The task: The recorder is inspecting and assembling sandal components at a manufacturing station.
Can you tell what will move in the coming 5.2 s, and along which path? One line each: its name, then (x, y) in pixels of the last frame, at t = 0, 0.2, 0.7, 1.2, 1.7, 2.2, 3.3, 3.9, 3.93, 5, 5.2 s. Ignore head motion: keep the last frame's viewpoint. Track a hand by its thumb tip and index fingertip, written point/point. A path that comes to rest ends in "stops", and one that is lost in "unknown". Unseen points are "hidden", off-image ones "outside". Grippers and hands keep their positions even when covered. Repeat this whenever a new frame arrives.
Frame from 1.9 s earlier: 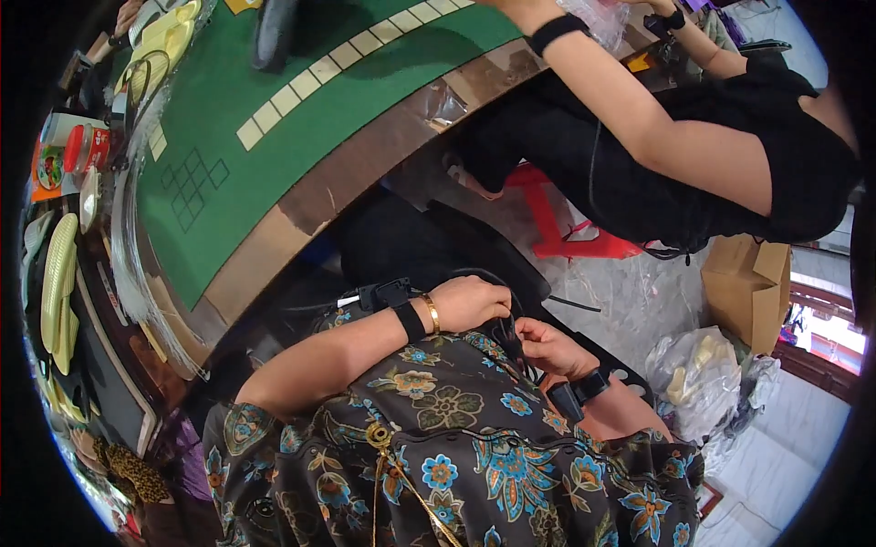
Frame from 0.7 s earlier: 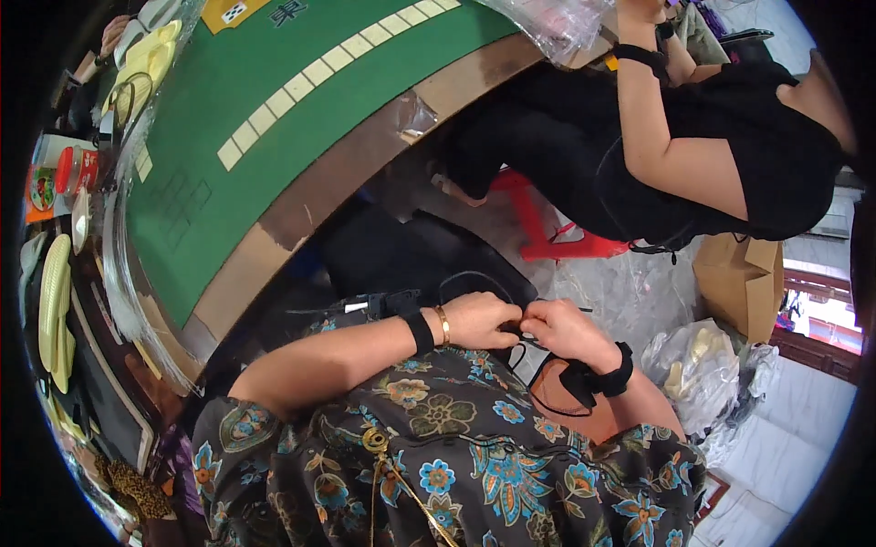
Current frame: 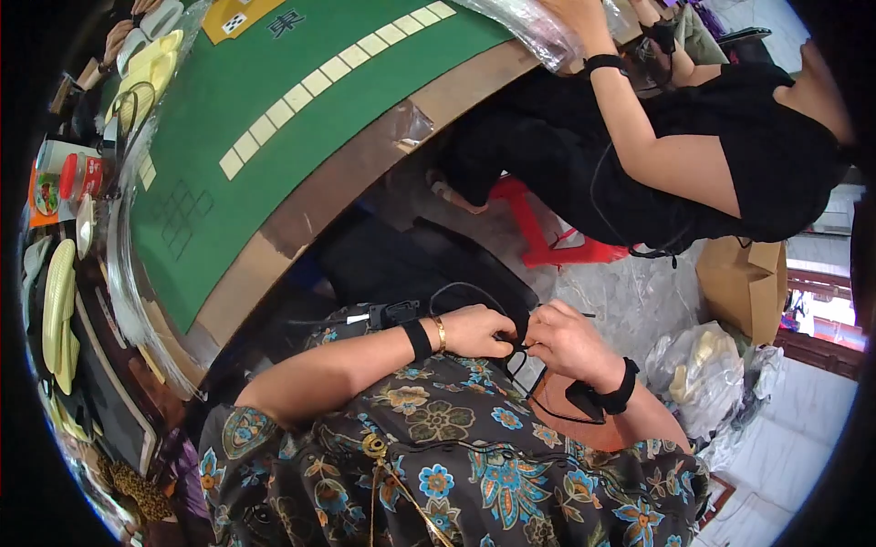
left hand: (511, 354)/(512, 340) (512, 363)/(509, 347) (508, 364)/(504, 349) (494, 368)/(495, 356) (508, 378)/(504, 357) (525, 361)/(503, 358) (462, 201)/(459, 197) (185, 359)/(165, 287) (150, 382)/(128, 312) unknown
right hand: (533, 351)/(534, 342) (535, 353)/(537, 347) (548, 370)/(552, 360) (560, 394)/(572, 386) (575, 341)/(592, 347) (541, 355)/(552, 352) (525, 301)/(509, 270) (505, 273)/(516, 268) (508, 274)/(518, 269) outside unknown

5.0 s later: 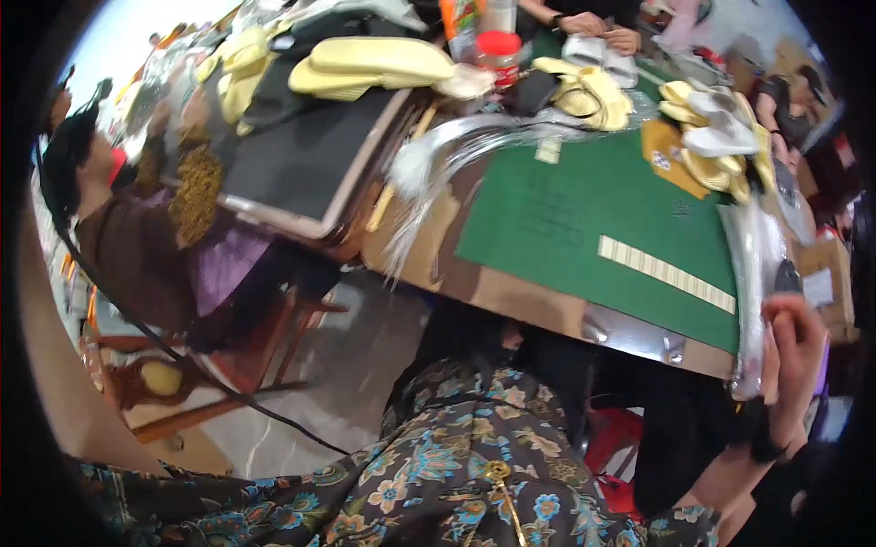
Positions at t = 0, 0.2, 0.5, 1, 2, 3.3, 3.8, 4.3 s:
right hand: (778, 311)/(771, 308) (848, 203)/(837, 206) unknown

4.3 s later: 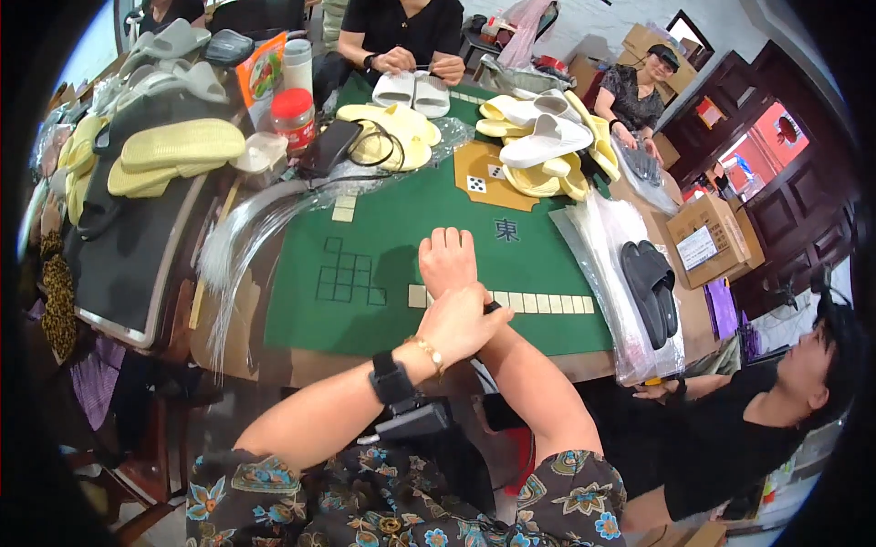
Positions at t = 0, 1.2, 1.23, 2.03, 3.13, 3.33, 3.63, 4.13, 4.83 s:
left hand: (504, 316)/(486, 305) (498, 307)/(485, 296) (497, 308)/(487, 297) (514, 343)/(510, 332) (510, 354)/(506, 350) (504, 359)/(497, 359) (494, 342)/(493, 357) (351, 185)/(347, 177) (374, 203)/(374, 190)
right hand: (433, 253)/(434, 248) (434, 257)/(437, 250) (435, 257)/(438, 250) (480, 220)/(478, 222) (505, 217)/(499, 215) (483, 234)/(480, 234) (470, 243)/(470, 239) (356, 353)/(352, 322) (333, 380)/(328, 363)

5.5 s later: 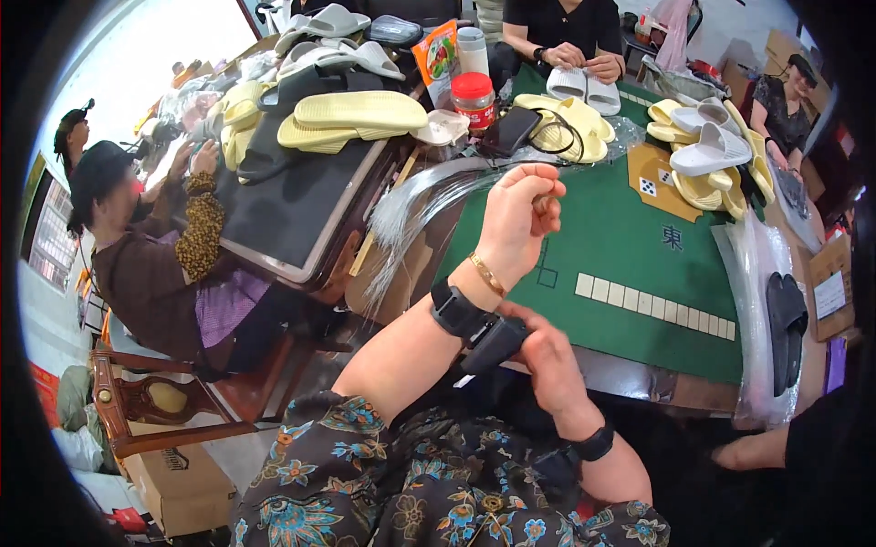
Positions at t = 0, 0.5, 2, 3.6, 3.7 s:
light grey slide sandal: (710, 152) (710, 152) (710, 152) (726, 141) (730, 139)
left hand: (547, 180)/(551, 170) (584, 220)/(590, 213) (521, 191)/(525, 185) (106, 58)/(191, 53) (138, 62)/(233, 67)
right hand: (516, 329)/(497, 305) (508, 316)/(497, 307) (492, 326)/(485, 309) (708, 158)/(704, 164) (718, 162)/(714, 167)

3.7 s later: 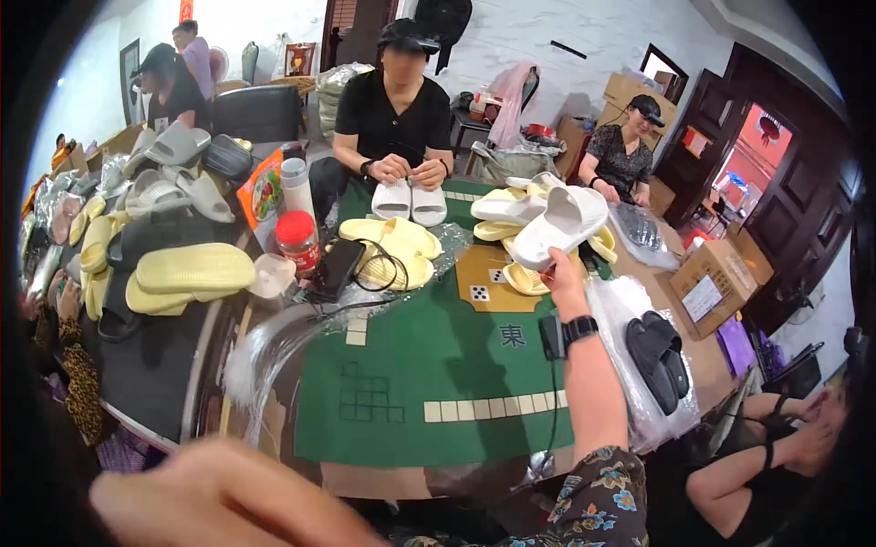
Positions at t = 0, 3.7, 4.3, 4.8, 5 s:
white slide sandal (left foot): (391, 200) (391, 200) (389, 435) (363, 432) (362, 429)
white slide sandal (right foot): (428, 205) (470, 401) (451, 400) stops
right hand: (550, 248)/(546, 253) (503, 438)/(505, 428) (490, 439)/(494, 423) (482, 445)/(487, 427) (482, 442)/(488, 427)

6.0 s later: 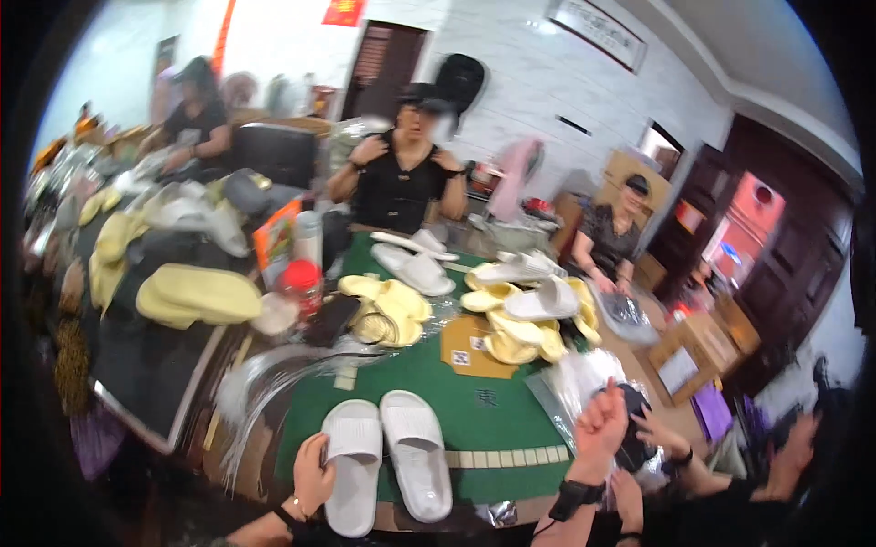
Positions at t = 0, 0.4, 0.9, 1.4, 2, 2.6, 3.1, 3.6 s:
white slide sandal (right foot): (416, 454) (416, 454) (416, 454) (416, 454) (417, 454) (393, 475) (398, 469) (403, 475)
left hand: (330, 463)/(325, 439) (333, 463)/(327, 438) (333, 462)/(326, 438) (326, 462)/(321, 438) (326, 459)/(325, 433) (317, 457)/(322, 424) (309, 460)/(317, 429) (342, 477)/(361, 444)
right hand: (618, 390)/(609, 376) (645, 375)/(632, 361) (634, 380)/(616, 364) (659, 388)/(641, 362) (443, 468)/(456, 441) (457, 476)/(457, 451) (429, 467)/(436, 437) (427, 476)/(435, 442)

